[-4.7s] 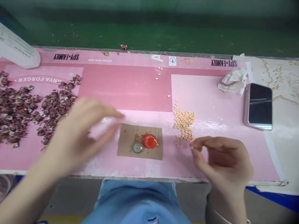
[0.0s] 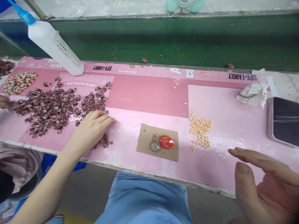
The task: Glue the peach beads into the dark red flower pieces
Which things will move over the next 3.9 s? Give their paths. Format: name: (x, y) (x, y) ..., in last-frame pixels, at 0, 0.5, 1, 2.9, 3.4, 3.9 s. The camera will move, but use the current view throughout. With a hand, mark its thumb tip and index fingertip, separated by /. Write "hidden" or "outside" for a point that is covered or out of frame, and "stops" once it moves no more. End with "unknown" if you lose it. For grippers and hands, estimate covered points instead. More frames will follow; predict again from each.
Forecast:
peach bead: hidden (145, 159) (161, 165) hidden hidden (148, 169)
left hand: (110, 124)/(115, 126) (145, 148)/(126, 153) (160, 160)/(142, 168) (134, 167)/(148, 170) (146, 165)/(164, 162) (154, 152)/(166, 151)
right hand: (224, 157)/(236, 158) (179, 173)/(185, 186) (161, 165)/(177, 169) unknown

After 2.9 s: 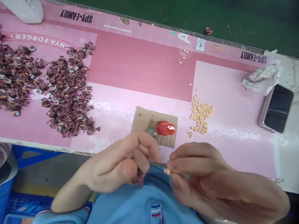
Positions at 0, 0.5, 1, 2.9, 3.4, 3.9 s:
dark red flower piece: (139, 179) (142, 182) (143, 170) outside stops
peach bead: hidden hidden hidden hidden (208, 130) (192, 137)
left hand: (133, 180)/(148, 169) (153, 171)/(169, 156) (158, 145)/(169, 140) unknown

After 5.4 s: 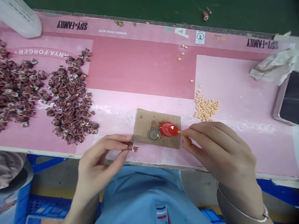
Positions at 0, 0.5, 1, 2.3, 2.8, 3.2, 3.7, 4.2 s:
white glue bottle with blue nozzle: (21, 17) (21, 17) (21, 17) (21, 17) outside (150, 37) (257, 156) (263, 157)
peach bead: (179, 132) (164, 163) (160, 149) hidden hidden hidden hidden hidden
left hand: (124, 149)/(127, 150) (147, 151)/(143, 156) (153, 150)/(146, 152) outside outside (141, 136)/(137, 104) (95, 127)/(79, 101) (94, 125)/(80, 102)
right hand: (183, 134)/(179, 138) (170, 163)/(166, 166) (170, 159)/(159, 151) unknown

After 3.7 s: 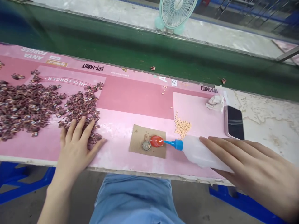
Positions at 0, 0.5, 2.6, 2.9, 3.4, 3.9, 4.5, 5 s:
white glue bottle with blue nozzle: (208, 153) (207, 151) (77, 55) stops
peach bead: hidden hidden hidden hidden (186, 142) (184, 144) (154, 164) (154, 160)
left hand: (101, 138)/(95, 116) (100, 135)/(95, 116) (113, 103)/(115, 97) (115, 110)/(116, 108) (115, 122)/(118, 123) (114, 140)/(125, 126) (152, 164)/(157, 168) (149, 159)/(154, 163)
right hand: (222, 159)/(201, 141) (227, 156)/(199, 138) (232, 147)/(223, 137) (210, 149)/(209, 146) (188, 145)/(191, 146) (186, 146)/(193, 148) (160, 165)/(164, 173) (158, 158)/(164, 166)

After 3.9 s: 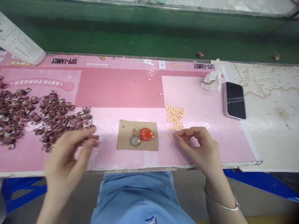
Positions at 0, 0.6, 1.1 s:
peach bead: (176, 134) (137, 165) (139, 159)
left hand: (93, 143)/(100, 126) (138, 164)/(141, 168) (134, 158)/(139, 162)
right hand: (178, 136)/(186, 138) (143, 165)/(144, 177) (144, 156)/(147, 167)

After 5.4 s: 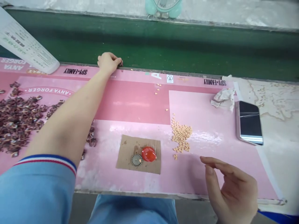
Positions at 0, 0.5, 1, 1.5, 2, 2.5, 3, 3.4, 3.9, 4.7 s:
dark red flower piece: hidden hidden hidden (97, 169) (136, 191) (139, 188) (133, 174) (136, 176) (138, 181) (138, 184)
peach bead: hidden hidden (176, 155) (176, 156) (147, 187) (149, 184) (158, 156) (161, 158) (158, 155) (150, 185)
right hand: (203, 164)/(205, 169) (189, 163)/(192, 169) (179, 158)/(179, 158) (181, 159)/(177, 161) (152, 184)/(147, 187) (152, 179)/(150, 188) (162, 155)/(158, 161) (163, 157)/(160, 162) (161, 156)/(158, 161) (153, 179)/(150, 186)

